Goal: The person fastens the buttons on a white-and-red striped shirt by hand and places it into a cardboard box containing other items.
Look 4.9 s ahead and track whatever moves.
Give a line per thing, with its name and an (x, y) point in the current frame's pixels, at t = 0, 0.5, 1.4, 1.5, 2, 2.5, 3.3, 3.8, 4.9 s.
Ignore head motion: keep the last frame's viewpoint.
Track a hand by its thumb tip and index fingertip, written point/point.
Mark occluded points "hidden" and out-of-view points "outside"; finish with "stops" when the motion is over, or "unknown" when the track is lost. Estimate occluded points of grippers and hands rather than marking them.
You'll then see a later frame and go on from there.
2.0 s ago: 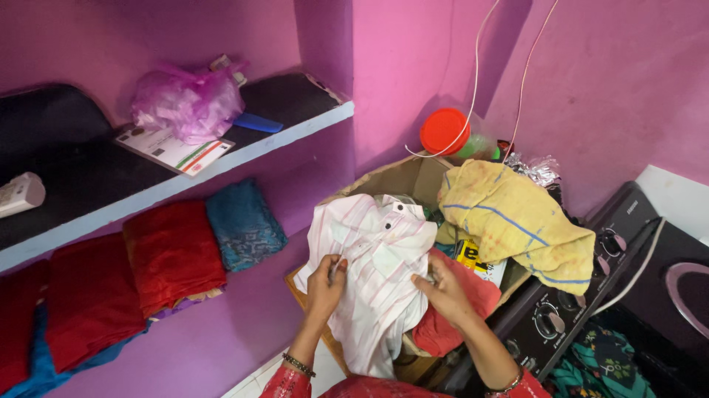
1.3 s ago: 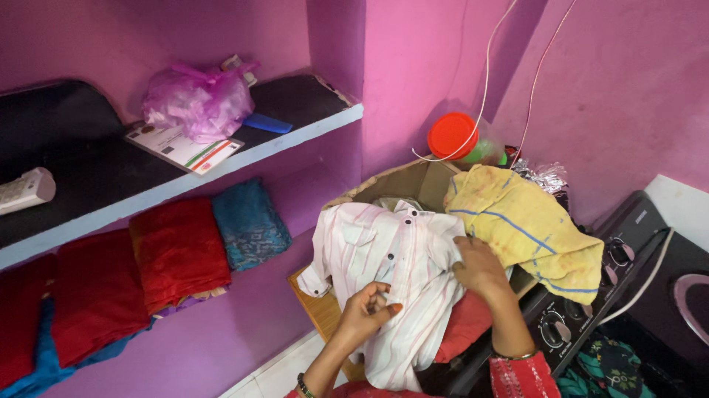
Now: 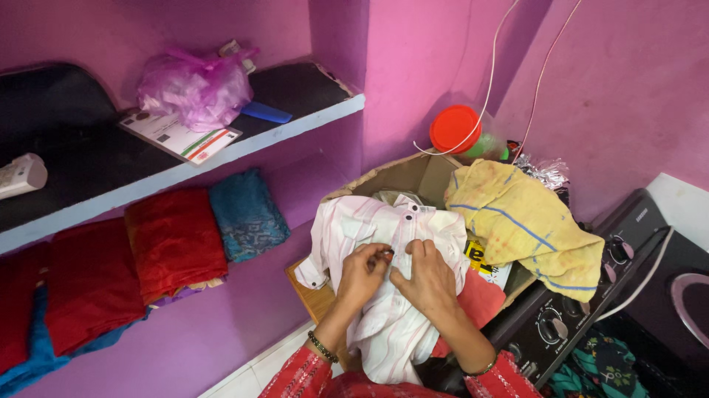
left hand: (384, 260)/(387, 246) (391, 263)/(394, 260) (395, 262)/(400, 264) (395, 262)/(399, 264) (392, 262)/(398, 261) (393, 260)/(394, 256) (398, 263)/(398, 263) (394, 256)/(397, 263) (397, 244)/(401, 246)
right hand: (394, 271)/(410, 251) (410, 261)/(413, 253) (411, 263)/(409, 258) (413, 262)/(409, 259) (404, 266)/(404, 260) (401, 269)/(404, 260) (403, 268)/(407, 259) (397, 269)/(402, 262) (419, 256)/(419, 250)

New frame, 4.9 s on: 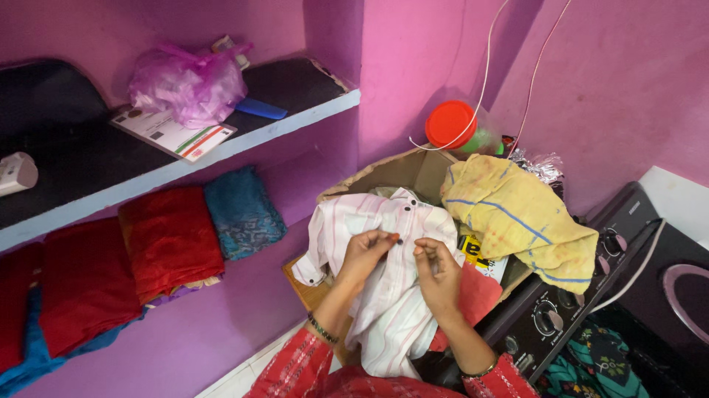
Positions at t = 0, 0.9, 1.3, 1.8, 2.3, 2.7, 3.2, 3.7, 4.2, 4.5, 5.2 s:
left hand: (394, 238)/(398, 241) (369, 241)/(373, 238) (363, 313)/(357, 300) (399, 353)/(398, 337) (370, 298)/(359, 290) (339, 291)/(341, 286) (352, 277)/(357, 265) (366, 267)/(358, 250) (366, 266)/(372, 260) (372, 282)/(370, 266) (388, 281)/(391, 277)
right hand: (415, 250)/(416, 244) (403, 279)/(392, 253) (404, 279)/(398, 256) (391, 308)/(407, 282) (409, 304)/(412, 280) stops

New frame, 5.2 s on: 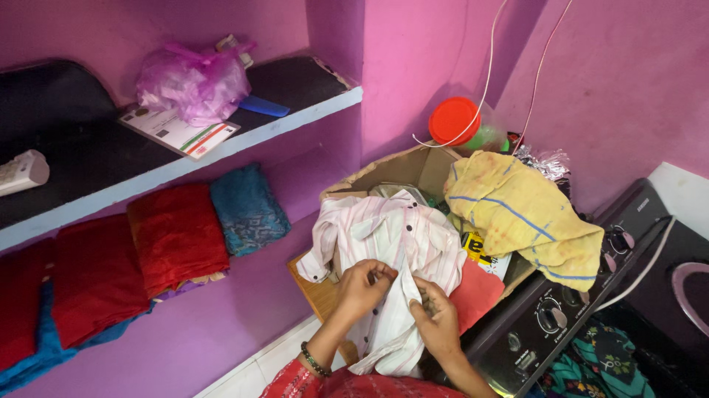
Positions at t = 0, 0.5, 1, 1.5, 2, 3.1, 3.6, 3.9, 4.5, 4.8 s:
left hand: (388, 278)/(391, 274) (398, 278)/(399, 279) (397, 281)/(402, 281) (399, 280)/(403, 282) (398, 277)/(400, 277) (401, 276)/(383, 275) (391, 231)/(385, 225) (397, 218)/(391, 215) (376, 299)/(371, 279) (360, 308)/(357, 294)
right hand: (410, 302)/(410, 279) (413, 301)/(415, 278) (417, 309)/(412, 277) (412, 285)/(410, 278) (405, 286)/(406, 277) (409, 283)/(408, 278) (421, 278)/(420, 270) (413, 286)/(415, 270) (425, 279)/(440, 256) (435, 276)/(446, 245)

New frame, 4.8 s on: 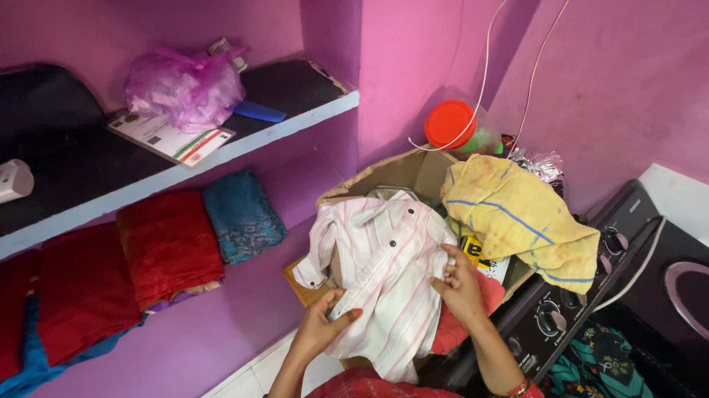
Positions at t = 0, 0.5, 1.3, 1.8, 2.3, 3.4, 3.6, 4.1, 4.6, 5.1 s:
left hand: (359, 313)/(354, 299) (390, 330)/(383, 304) (393, 316)/(391, 302) (363, 274)/(364, 275) (382, 296)/(382, 286) (394, 297)/(396, 300) stops
right hand: (432, 279)/(442, 248) (454, 249)/(439, 231) (406, 303)/(413, 299) (407, 308)/(407, 296) (408, 306)/(406, 296) (408, 306)/(404, 294) (408, 304)/(403, 295) (400, 306)/(401, 295) stops

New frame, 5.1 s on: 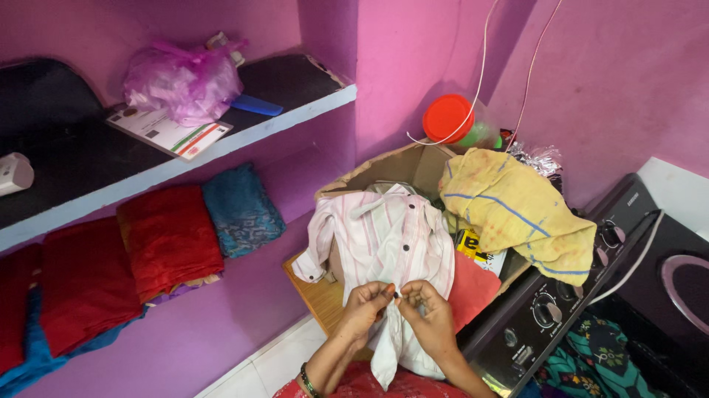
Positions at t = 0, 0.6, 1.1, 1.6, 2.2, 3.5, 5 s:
left hand: (393, 289)/(397, 296) (396, 283)/(399, 287) (390, 239)/(394, 240) (393, 229)/(396, 229) (373, 266)/(380, 250) (363, 288)/(372, 281) (383, 295)/(384, 296)
right hand: (397, 302)/(402, 293) (407, 286)/(405, 279) (413, 287)/(431, 259) (436, 260)/(424, 241) (435, 275)/(429, 244) (405, 296)/(404, 284) (397, 305)/(398, 294)

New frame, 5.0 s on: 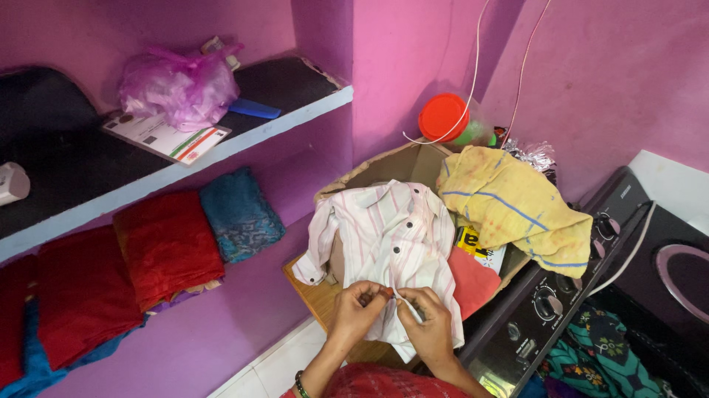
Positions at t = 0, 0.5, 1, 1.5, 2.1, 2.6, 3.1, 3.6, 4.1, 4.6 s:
left hand: (386, 293)/(387, 294) (387, 291)/(391, 290) (391, 288)/(394, 297) (391, 291)/(396, 294) (391, 292)/(397, 296) (399, 305)/(397, 310) (362, 293)/(365, 284) (322, 274)/(302, 256) (309, 276)/(306, 283) (303, 304)/(304, 312)
right hand: (400, 303)/(400, 293) (400, 300)/(399, 289) (398, 299)/(399, 291) (396, 304)/(397, 292) (396, 304)/(397, 292) (407, 293)/(408, 282) (415, 289)/(410, 269) (414, 289)/(406, 273) (413, 289)/(406, 274) (410, 286)/(408, 267)

